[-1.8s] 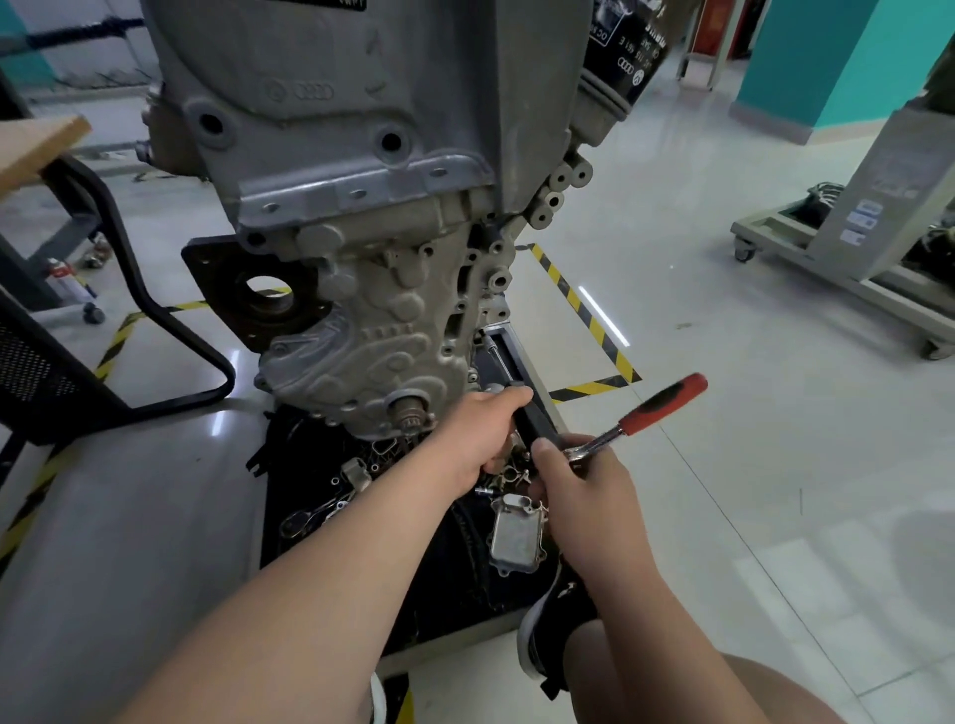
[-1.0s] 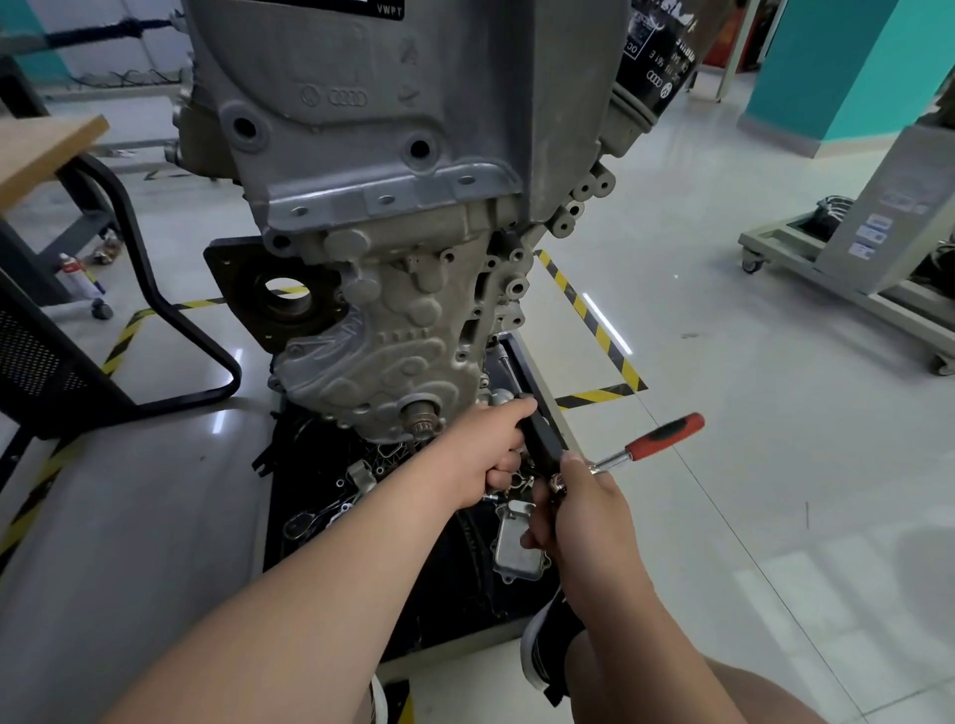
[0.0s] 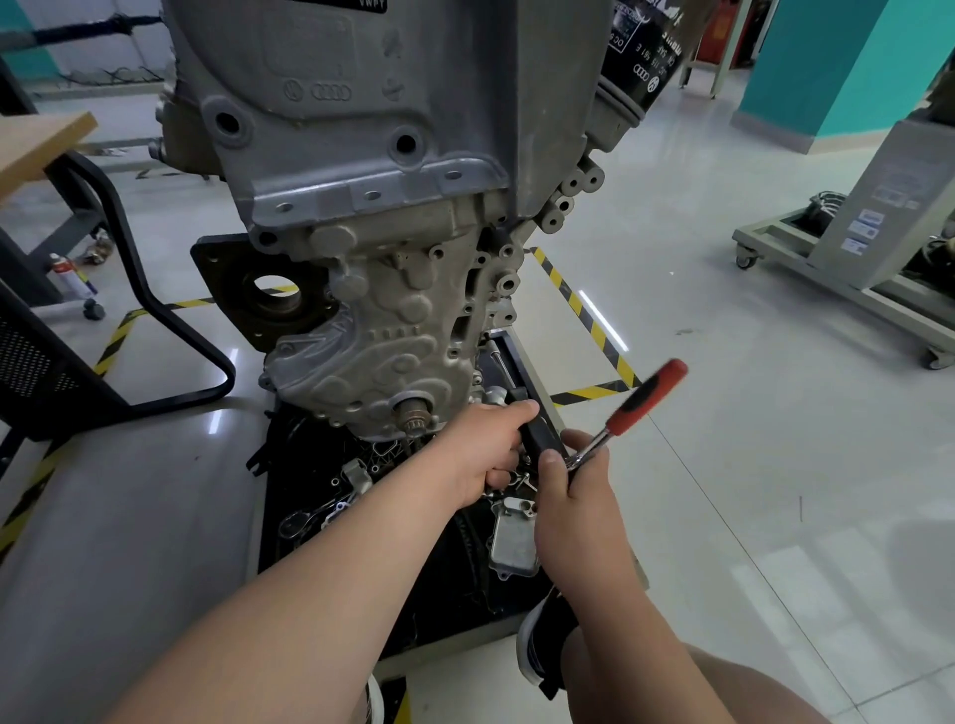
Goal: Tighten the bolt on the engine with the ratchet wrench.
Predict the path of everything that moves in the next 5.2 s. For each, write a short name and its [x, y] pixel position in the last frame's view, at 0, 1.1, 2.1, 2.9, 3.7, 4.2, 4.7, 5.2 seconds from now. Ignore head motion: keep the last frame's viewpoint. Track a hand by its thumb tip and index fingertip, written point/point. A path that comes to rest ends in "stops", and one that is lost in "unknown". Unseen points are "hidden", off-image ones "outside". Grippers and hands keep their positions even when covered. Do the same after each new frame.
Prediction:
red-handled ratchet wrench with black socket extension: [577, 460] [550, 475] [569, 459] [551, 476] [548, 479] [558, 456] [577, 459] [544, 477]
right hand: [550, 448]/[554, 435] [555, 449]/[519, 460] [533, 453]/[547, 413] [557, 452]/[525, 462] [550, 452]/[517, 464] [521, 454]/[535, 428] [546, 447]/[537, 440] [545, 454]/[518, 467]

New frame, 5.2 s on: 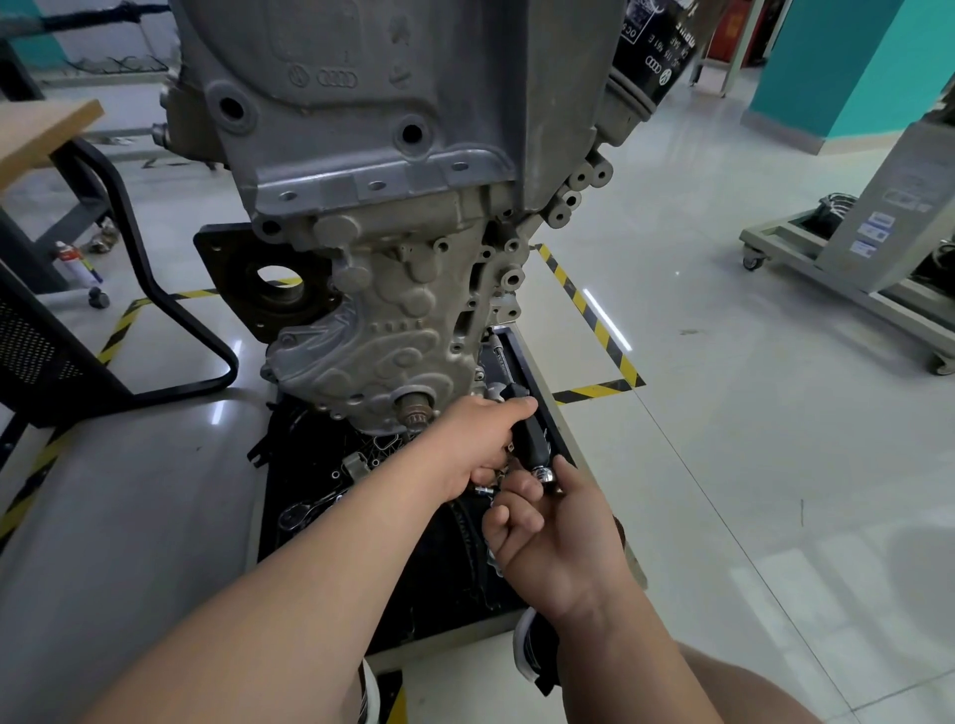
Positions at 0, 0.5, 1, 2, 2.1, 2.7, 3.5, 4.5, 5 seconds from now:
red-handled ratchet wrench with black socket extension: [545, 475] [545, 474] [589, 466] [536, 478] [537, 475] [533, 478] [571, 464] [537, 476] [521, 480]
left hand: [531, 402]/[521, 415] [533, 401]/[520, 416] [538, 398]/[525, 422] [518, 406]/[514, 428] [519, 407]/[512, 428] [518, 409]/[519, 431] [527, 403]/[517, 427] [532, 405]/[516, 427] [526, 411]/[515, 436]
right hand: [547, 451]/[519, 464] [544, 454]/[525, 468] [550, 445]/[530, 472] [540, 450]/[513, 464] [543, 450]/[509, 462] [535, 452]/[503, 467] [538, 443]/[518, 465] [543, 447]/[518, 476] [529, 457]/[500, 476]

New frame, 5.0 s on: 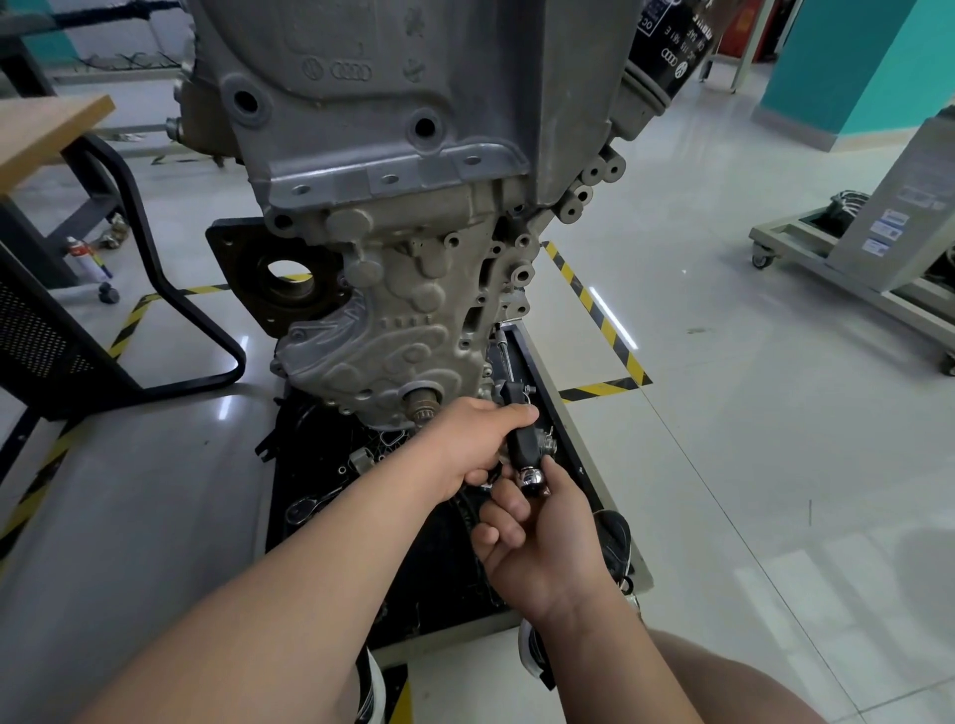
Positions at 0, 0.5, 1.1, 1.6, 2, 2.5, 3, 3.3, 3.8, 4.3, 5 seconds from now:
red-handled ratchet wrench with black socket extension: [530, 476] [573, 474] [555, 459] [532, 473] [570, 484] [542, 462] [569, 471] [530, 477] [565, 472] [552, 466] [521, 479]
right hand: [537, 453]/[509, 471] [539, 448]/[513, 475] [517, 451]/[536, 430] [539, 445]/[505, 459] [529, 454]/[500, 478] [503, 455]/[524, 439] [536, 450]/[518, 464] [535, 449]/[504, 466] [529, 451]/[517, 456] [515, 453]/[531, 430] [527, 451]/[491, 469]

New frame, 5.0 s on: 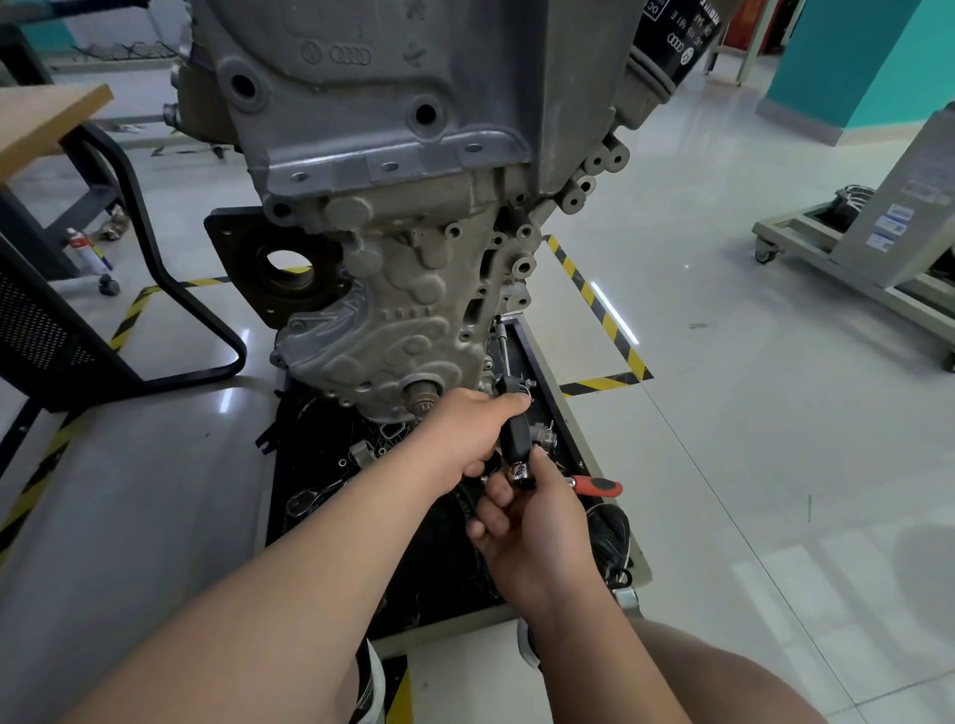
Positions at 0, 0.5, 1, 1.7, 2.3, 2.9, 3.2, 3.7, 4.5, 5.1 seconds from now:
red-handled ratchet wrench with black socket extension: [521, 472] [550, 453] [570, 464] [570, 466] [552, 451] [525, 468] [524, 469] [550, 455] [576, 470] [563, 455]
right hand: [526, 444]/[490, 461] [509, 442]/[527, 425] [536, 442]/[513, 458] [533, 442]/[511, 468] [511, 443]/[529, 421] [533, 441]/[492, 455] [531, 441]/[493, 464] [510, 443]/[524, 426] [537, 439]/[515, 458] [525, 440]/[525, 423]

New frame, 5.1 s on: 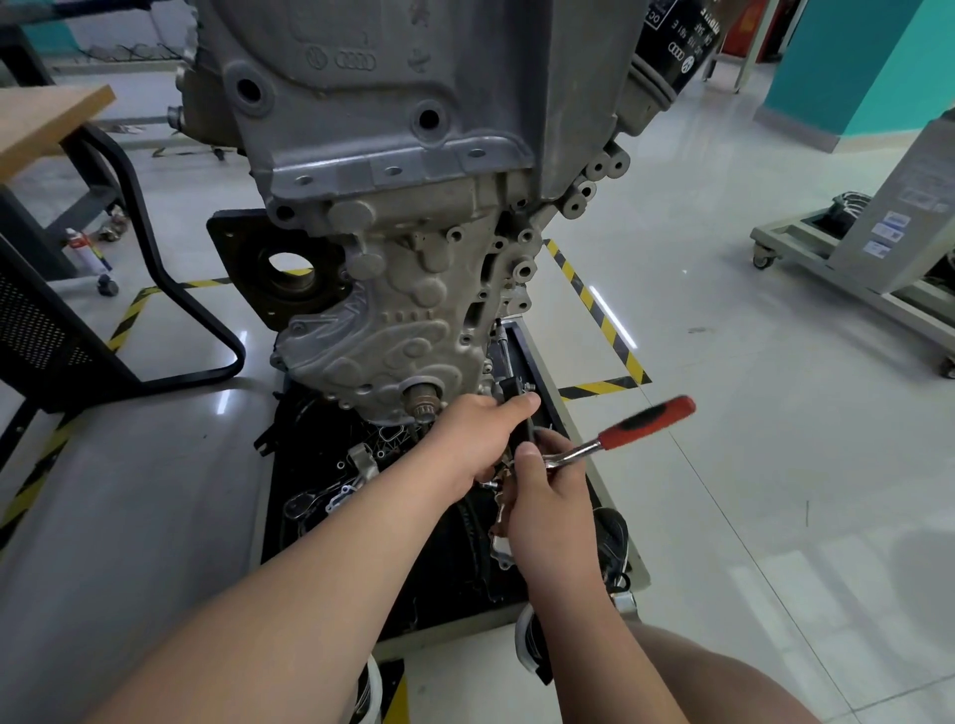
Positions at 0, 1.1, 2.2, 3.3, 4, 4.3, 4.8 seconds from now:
red-handled ratchet wrench with black socket extension: [563, 458] [569, 459] [547, 447] [591, 462] [624, 478] stops
left hand: [536, 391]/[521, 424] [536, 400]/[521, 425] [533, 399]/[527, 425] [495, 401]/[507, 393] [474, 335]/[490, 352] [464, 325]/[479, 341] [473, 329]/[477, 348]
right hand: [525, 443]/[526, 427] [533, 442]/[504, 460] [518, 414]/[517, 437] [590, 431]/[558, 472] [611, 446]/[580, 461] [616, 450]/[576, 454] [614, 444]/[580, 434]

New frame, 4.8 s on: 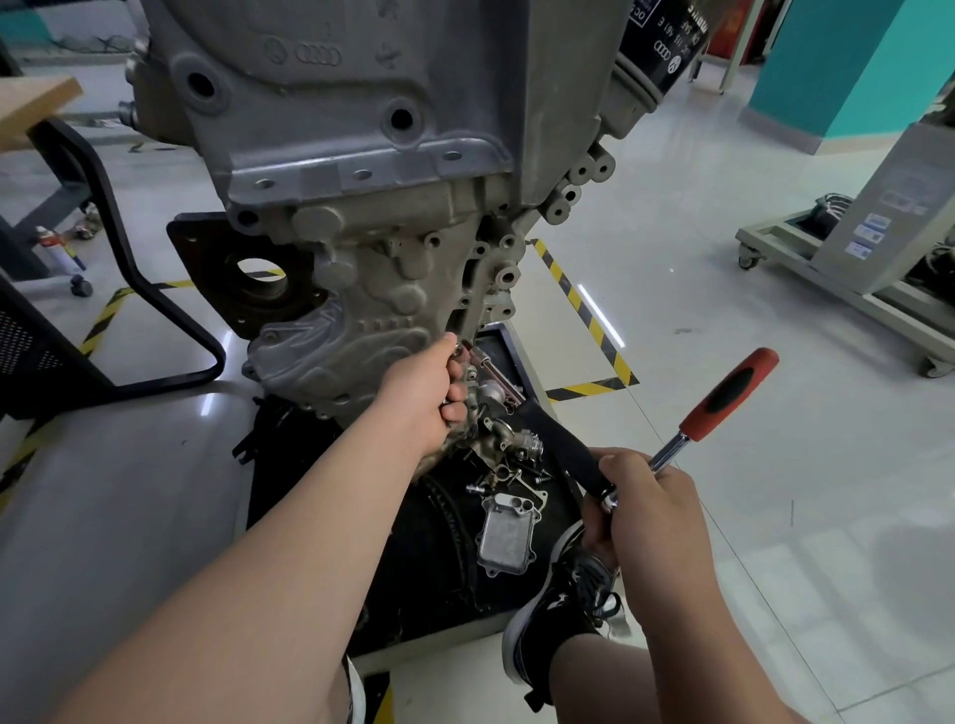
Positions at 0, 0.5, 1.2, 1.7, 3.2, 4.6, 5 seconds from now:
red-handled ratchet wrench with black socket extension: [613, 494] [616, 500] [598, 474] [578, 474] [615, 463] [570, 459] [597, 450]
left hand: [455, 337]/[459, 357] [460, 330]/[465, 353] [497, 301]/[513, 303] [494, 295]/[505, 301] [490, 291]/[509, 297] [528, 345]/[553, 382] [539, 379]/[548, 413]
right hand: [600, 458]/[565, 449] [605, 467]/[566, 446] [601, 444]/[561, 428] [578, 447]/[547, 426] [575, 446]/[548, 423] [565, 425]/[535, 433] [555, 418]/[527, 444]

